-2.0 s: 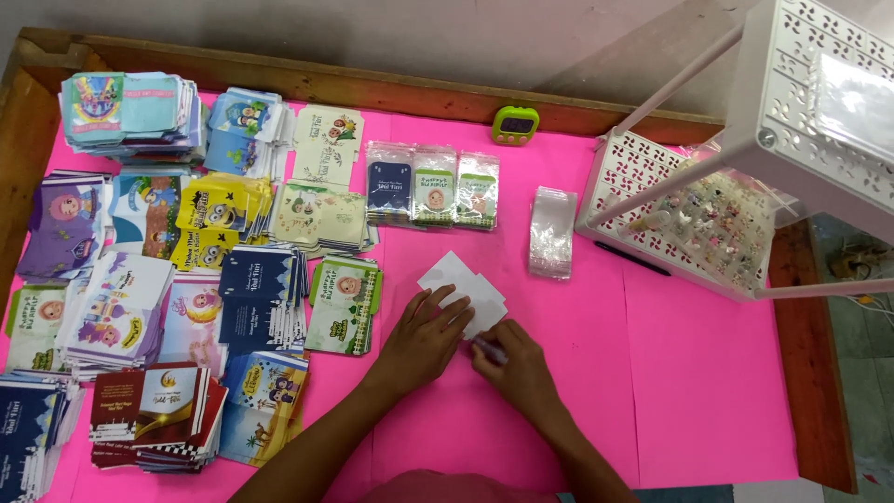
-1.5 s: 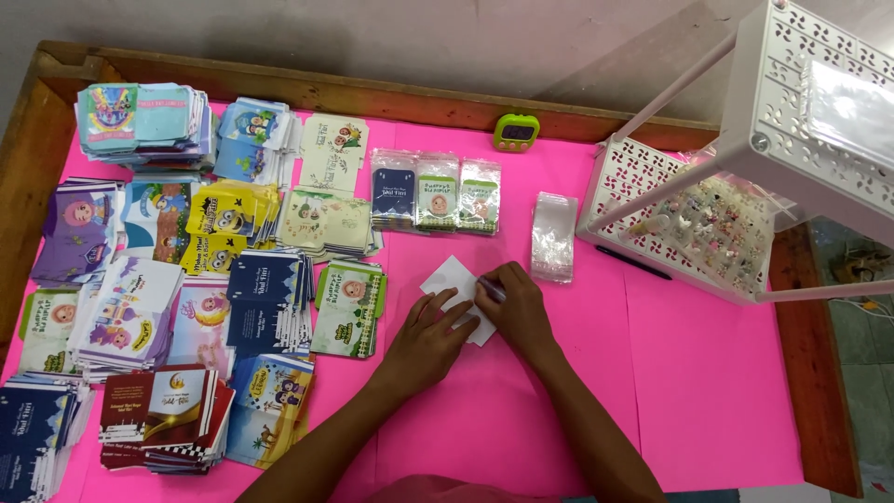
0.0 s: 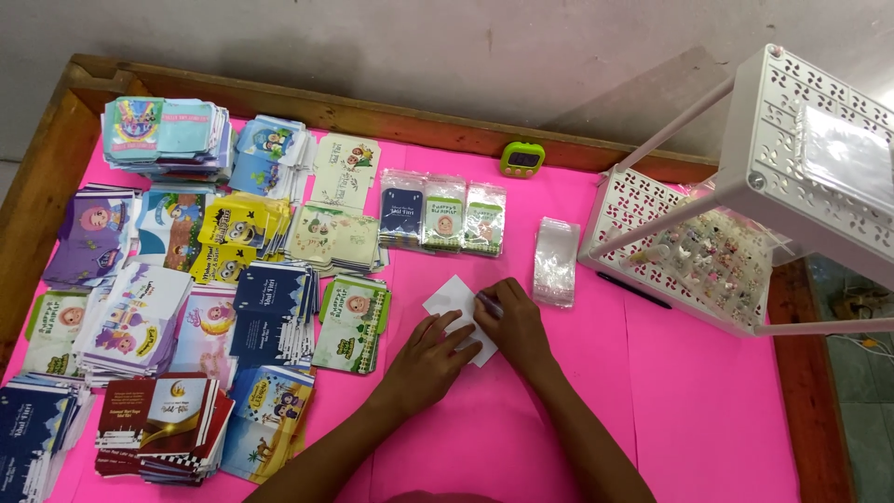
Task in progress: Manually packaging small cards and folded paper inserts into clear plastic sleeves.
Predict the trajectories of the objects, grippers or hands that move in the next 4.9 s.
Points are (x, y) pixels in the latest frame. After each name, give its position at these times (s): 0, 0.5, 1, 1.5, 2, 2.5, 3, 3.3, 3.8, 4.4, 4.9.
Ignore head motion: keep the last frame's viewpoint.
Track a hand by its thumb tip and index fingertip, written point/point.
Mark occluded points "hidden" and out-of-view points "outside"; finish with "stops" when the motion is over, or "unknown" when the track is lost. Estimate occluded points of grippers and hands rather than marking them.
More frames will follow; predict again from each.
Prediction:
small purple glue stick: (490, 305) (515, 348) (497, 366) (494, 311) (512, 343) (497, 364) (490, 307) (502, 325) (482, 382) (492, 312) (511, 342)
right hand: (479, 302)/(484, 298) (505, 345)/(511, 342) (487, 366)/(492, 359) (482, 310)/(488, 304) (502, 339)/(508, 334) (485, 362)/(489, 356) (478, 304)/(484, 299) (488, 322)/(496, 317) (472, 379)/(475, 369) (480, 309)/(487, 304) (499, 339)/(507, 334)

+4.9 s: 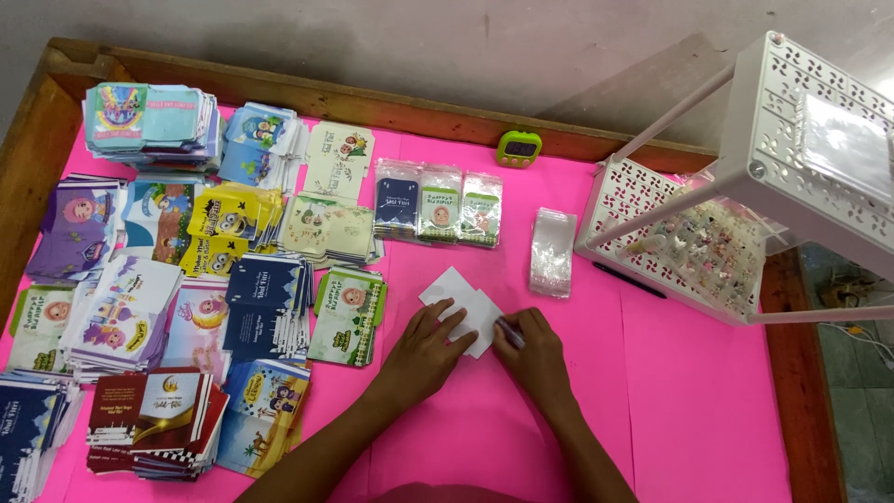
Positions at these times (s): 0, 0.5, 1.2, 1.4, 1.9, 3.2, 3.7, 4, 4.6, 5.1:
small purple glue stick: (510, 333) (497, 353) (495, 309) (514, 335) (505, 341) (490, 365) (485, 297) (500, 318) (496, 365) (565, 312)
right hand: (497, 329)/(506, 325) (485, 353)/(488, 345) (481, 307)/(490, 302) (500, 330)/(508, 326) (488, 338)/(497, 331) (480, 368)/(479, 359) (471, 295)/(480, 289) (487, 315)/(496, 308) (483, 365)/(488, 358) (553, 304)/(570, 285)

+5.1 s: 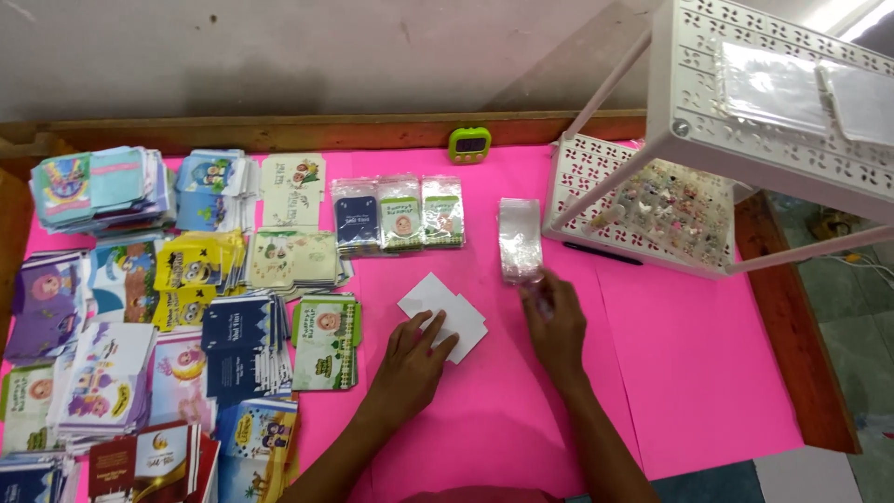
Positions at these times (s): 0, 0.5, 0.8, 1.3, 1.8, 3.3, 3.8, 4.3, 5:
small purple glue stick: (538, 298) (570, 254) stops
left hand: (433, 357)/(452, 337) (462, 369)/(463, 339) (457, 359)/(459, 347) (454, 348)/(451, 350) (445, 347)/(458, 345) (450, 353)/(462, 347) (447, 353)/(462, 350) (448, 356)/(462, 351) (439, 358)/(460, 350)
right hand: (524, 292)/(538, 270) (560, 256)/(576, 242) (573, 267)/(602, 258) (480, 343)/(481, 340) (476, 338)/(484, 335) (477, 340)/(484, 336) (477, 339)/(484, 332) (474, 344)/(485, 333) (487, 345)/(494, 336)

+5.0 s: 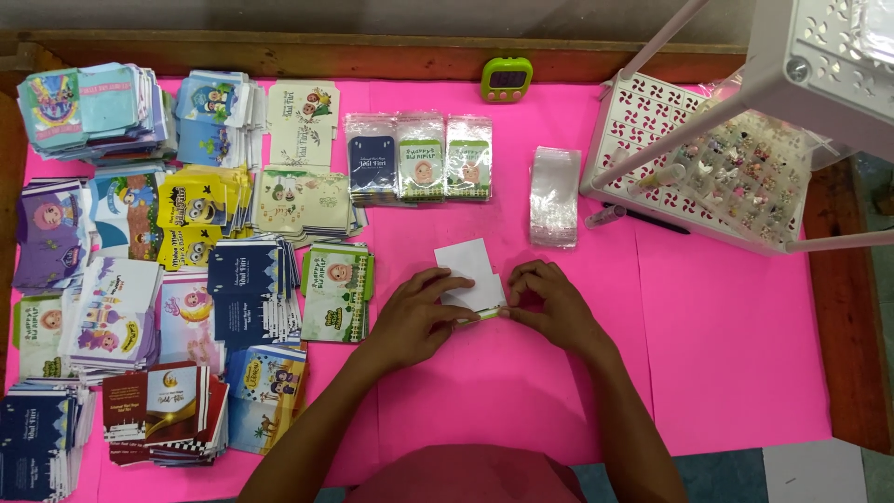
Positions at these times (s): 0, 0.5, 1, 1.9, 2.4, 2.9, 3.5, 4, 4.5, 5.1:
white and green paper envelope: (471, 279) (468, 280) (467, 280) (468, 281) (467, 279) (467, 279) (469, 280) (462, 286) (464, 308) (462, 309)
left hand: (450, 322)/(473, 317) (448, 324)/(472, 316) (448, 326)/(469, 310) (446, 322)/(468, 312) (447, 325)/(468, 299) (449, 325)/(468, 296) (447, 324)/(469, 290) (477, 330)/(469, 303) (475, 313)/(474, 290) (476, 305)/(480, 286)
right hand: (503, 313)/(512, 305) (474, 338)/(485, 346) (461, 330)/(475, 347) (510, 313)/(521, 332) (460, 329)/(471, 343) (465, 329)/(474, 342) (510, 314)/(521, 330) (489, 303)/(503, 267) (491, 295)/(496, 274) (498, 298)/(496, 282)

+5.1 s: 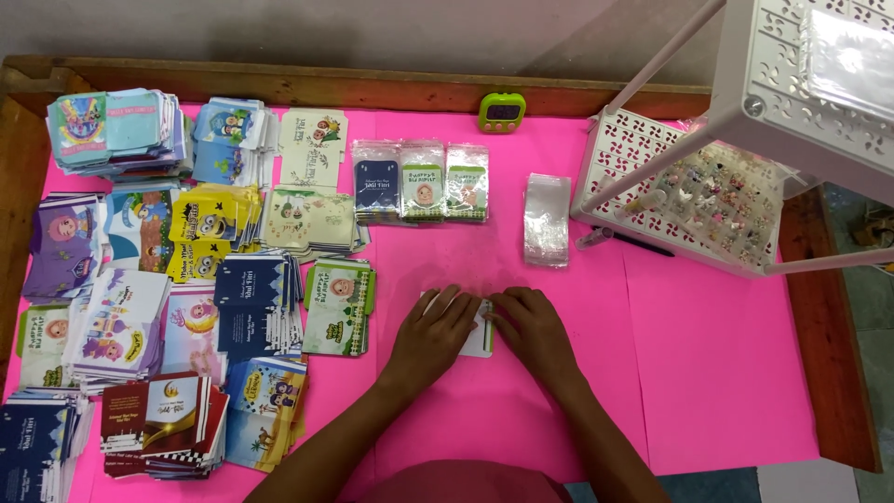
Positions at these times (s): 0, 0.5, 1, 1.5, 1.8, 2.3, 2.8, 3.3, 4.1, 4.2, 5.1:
left hand: (473, 319)/(477, 301) (471, 323)/(476, 307) (471, 322)/(471, 304) (469, 319)/(469, 297) (463, 321)/(468, 300) (458, 329)/(470, 302) stops
right hand: (494, 313)/(492, 298) (497, 316)/(490, 303) (497, 316)/(484, 301) (506, 320)/(482, 296) (507, 322)/(482, 297) (509, 323)/(495, 301) (508, 303)/(503, 296) (468, 296)/(479, 315) (488, 299)/(502, 317) (492, 300)/(506, 318) (482, 301)/(496, 319)

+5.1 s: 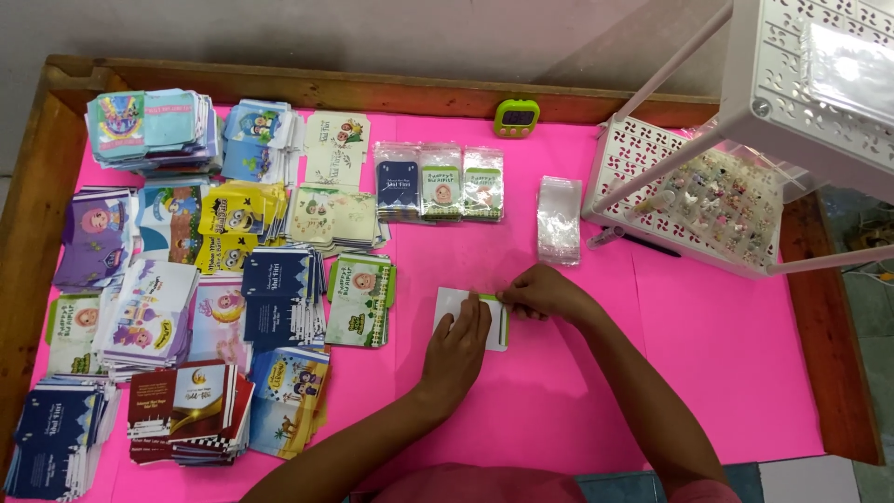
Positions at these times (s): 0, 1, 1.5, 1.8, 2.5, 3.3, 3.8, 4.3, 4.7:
white and green paper envelope: (472, 319) (472, 319) (482, 295) (531, 262) (514, 274) (507, 272) (510, 290) (519, 292) (521, 295)
left hand: (470, 328)/(481, 303) (481, 319)/(482, 297) (487, 317)/(495, 299) (500, 315)/(484, 301) (490, 310)/(479, 313) (483, 303)/(484, 299) (496, 317)/(495, 298) (492, 309)/(495, 304) (491, 307)/(496, 306)
right hand: (499, 297)/(512, 315) (505, 312)/(510, 295) (505, 304)/(508, 288) (510, 298)/(514, 287) (512, 301)/(502, 309) (559, 286)/(545, 273) (508, 318)/(503, 292) (502, 320)/(508, 305) (500, 321)/(509, 312)

